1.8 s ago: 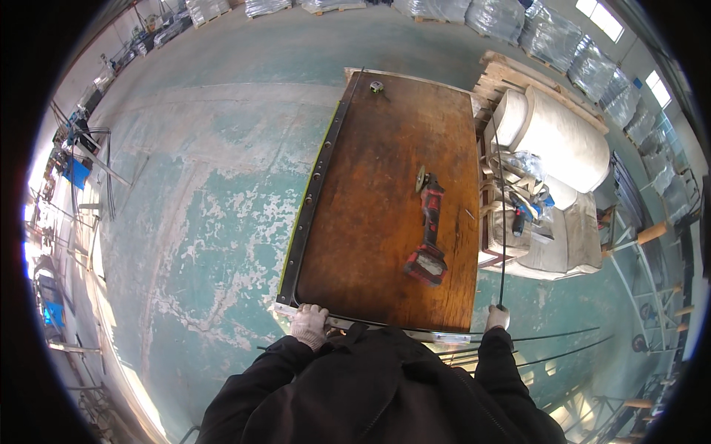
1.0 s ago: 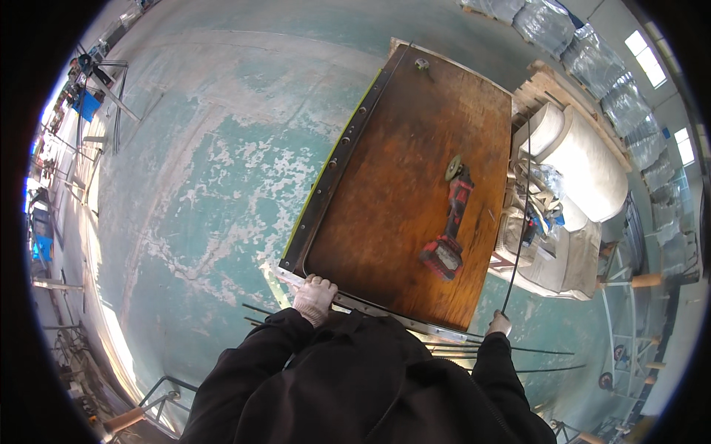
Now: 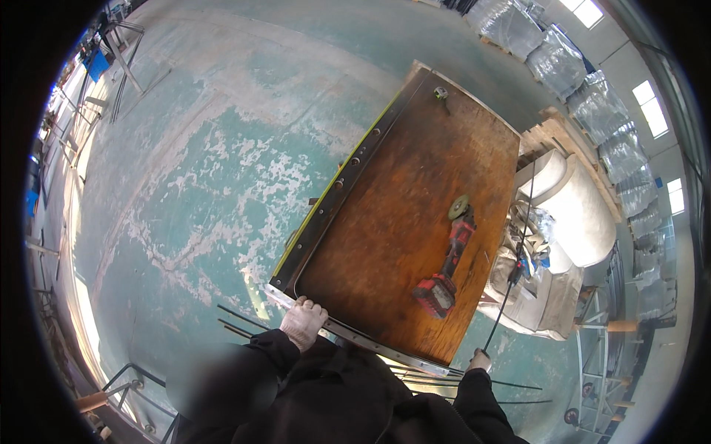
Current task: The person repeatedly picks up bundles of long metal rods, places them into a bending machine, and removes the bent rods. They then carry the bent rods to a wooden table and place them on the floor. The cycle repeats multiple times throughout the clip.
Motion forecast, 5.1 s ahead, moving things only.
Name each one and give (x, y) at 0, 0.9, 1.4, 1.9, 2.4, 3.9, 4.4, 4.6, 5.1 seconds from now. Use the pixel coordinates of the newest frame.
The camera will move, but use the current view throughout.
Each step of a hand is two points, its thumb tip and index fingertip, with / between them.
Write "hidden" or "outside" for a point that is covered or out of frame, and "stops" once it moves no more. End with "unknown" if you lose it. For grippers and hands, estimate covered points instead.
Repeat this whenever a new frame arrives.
single U-shaped bent metal rod: (375, 346) (375, 346) (382, 350) (389, 326) (137, 350) hidden hidden hidden (97, 406)
left hand: (318, 322)/(320, 315) (317, 322)/(319, 315) (319, 321)/(319, 313) (280, 322)/(281, 315) (148, 362)/(145, 357) outside unknown
right hand: (476, 348)/(478, 348) (481, 344)/(475, 351) (499, 357)/(487, 360) (548, 287)/(545, 277) (79, 172)/(77, 175) unknown

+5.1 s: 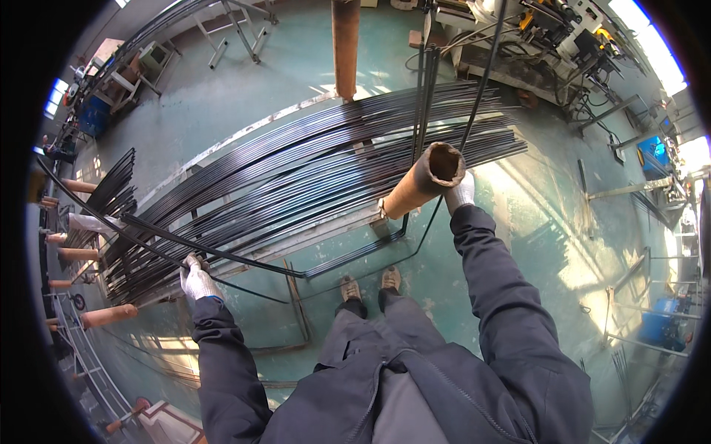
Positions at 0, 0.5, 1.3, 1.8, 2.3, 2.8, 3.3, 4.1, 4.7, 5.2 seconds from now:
single U-shaped bent metal rod: (355, 280) (352, 247) hidden hidden hidden hidden hidden hidden hidden hidden
bundle of U-shaped bent metal rods: (355, 254) (355, 251) (357, 262) (416, 277) (528, 291) (641, 316) (660, 301) (653, 255) (675, 284) (687, 258)
left hand: (189, 256)/(193, 256) (197, 242)/(198, 247) (208, 273)/(209, 274) (263, 274)/(263, 272) (503, 207)/(500, 203) (636, 214)/(631, 211) (694, 227)/(697, 220) (700, 178)/(698, 179) (681, 167)/(681, 172) (686, 177)/(684, 179)
right hand: (445, 163)/(440, 159) (435, 152)/(427, 143) (457, 204)/(457, 209) (553, 275)/(546, 288) (637, 319)/(630, 323) (675, 256)/(675, 259) (687, 227)/(687, 229) (667, 237)/(668, 238) (684, 260)/(684, 262) (697, 238)/(697, 239)

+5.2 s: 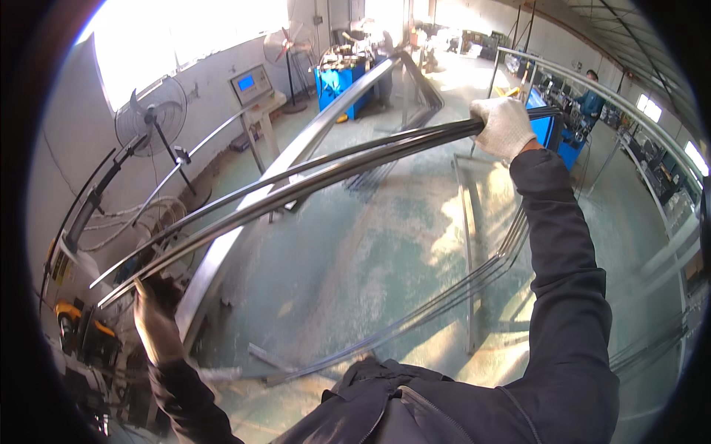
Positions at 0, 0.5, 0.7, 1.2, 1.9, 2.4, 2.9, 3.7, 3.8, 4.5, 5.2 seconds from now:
bundle of U-shaped bent metal rods: (520, 216) (461, 82) (440, 87) (397, 90) (332, 145) hidden hidden hidden hidden hidden hidden
left hand: (140, 279)/(161, 276) (224, 242)/(218, 238) (234, 226)/(229, 222) (246, 193)/(242, 199) (307, 271)/(299, 272) (385, 428)/(384, 427) outside unknown
right hand: (474, 124)/(477, 120) (391, 82)/(390, 80) (371, 90)/(371, 89) (348, 84)/(348, 85) (351, 92)/(353, 90) (378, 287)/(381, 283) (299, 388)/(300, 381) outside outside unknown

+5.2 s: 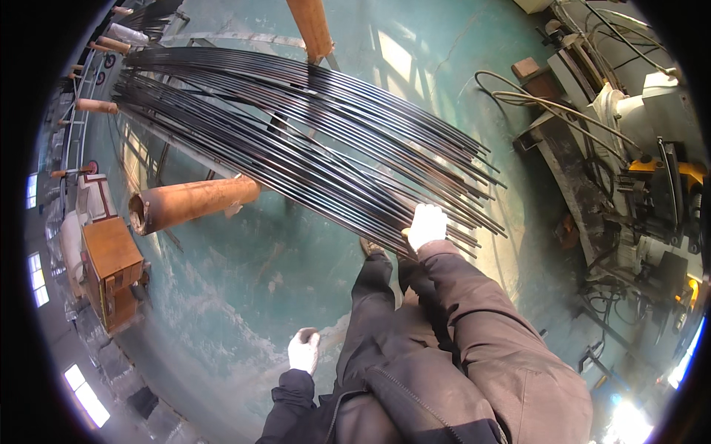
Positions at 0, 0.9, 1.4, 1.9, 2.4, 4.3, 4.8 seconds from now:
bundle of long dark metal rods: hidden (269, 159) (268, 156) (273, 195) (324, 231) (668, 253) (664, 246)
left hand: (316, 335)/(315, 332) (334, 309)/(333, 304) (349, 290)/(349, 286) (289, 189)/(304, 196) (378, 241)/(381, 257) (638, 92)/(633, 88) (621, 78)/(614, 79)
right hand: (406, 229)/(421, 214) (416, 235)/(421, 225) (408, 234)/(415, 243) (537, 385)/(543, 381) (535, 360)/(539, 362) (673, 289)/(670, 288) (674, 283)/(668, 280)

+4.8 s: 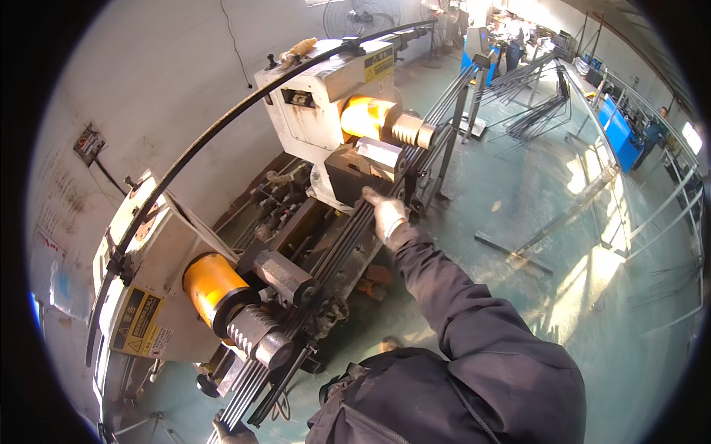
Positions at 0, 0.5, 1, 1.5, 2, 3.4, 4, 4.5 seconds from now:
bundle of long dark metal rods: (331, 266) (333, 264) (328, 264) (331, 259) (329, 261) (338, 255) (336, 260) (339, 236)
left hand: (222, 421)/(225, 416) (226, 413)/(221, 419) (225, 415)/(216, 416) (214, 413)/(226, 412) (217, 412)/(226, 405) (376, 395)/(376, 394) (379, 423)/(383, 424) (375, 400)/(375, 399)
right hand: (365, 192)/(365, 197) (361, 207)/(356, 205) (350, 215)/(347, 219) (365, 198)/(362, 205) (358, 209)/(362, 233) (330, 223)/(347, 223) (333, 216)/(341, 213) (385, 285)/(379, 280)

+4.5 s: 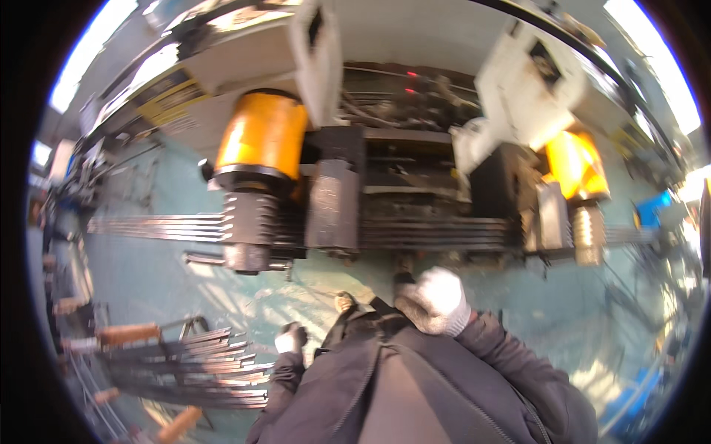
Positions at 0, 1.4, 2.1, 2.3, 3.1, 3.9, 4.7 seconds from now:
bundle of long dark metal rods: (422, 234) (422, 234) (422, 234) (473, 250) (417, 199) (415, 195) (409, 205)
left hand: (296, 321)/(298, 320) (280, 304)/(281, 301) (94, 222)/(89, 204) (54, 162)/(52, 141) unknown
right hand: (406, 301)/(409, 291) (448, 336)/(450, 338) (600, 296)/(602, 291) (684, 285)/(689, 282) unknown

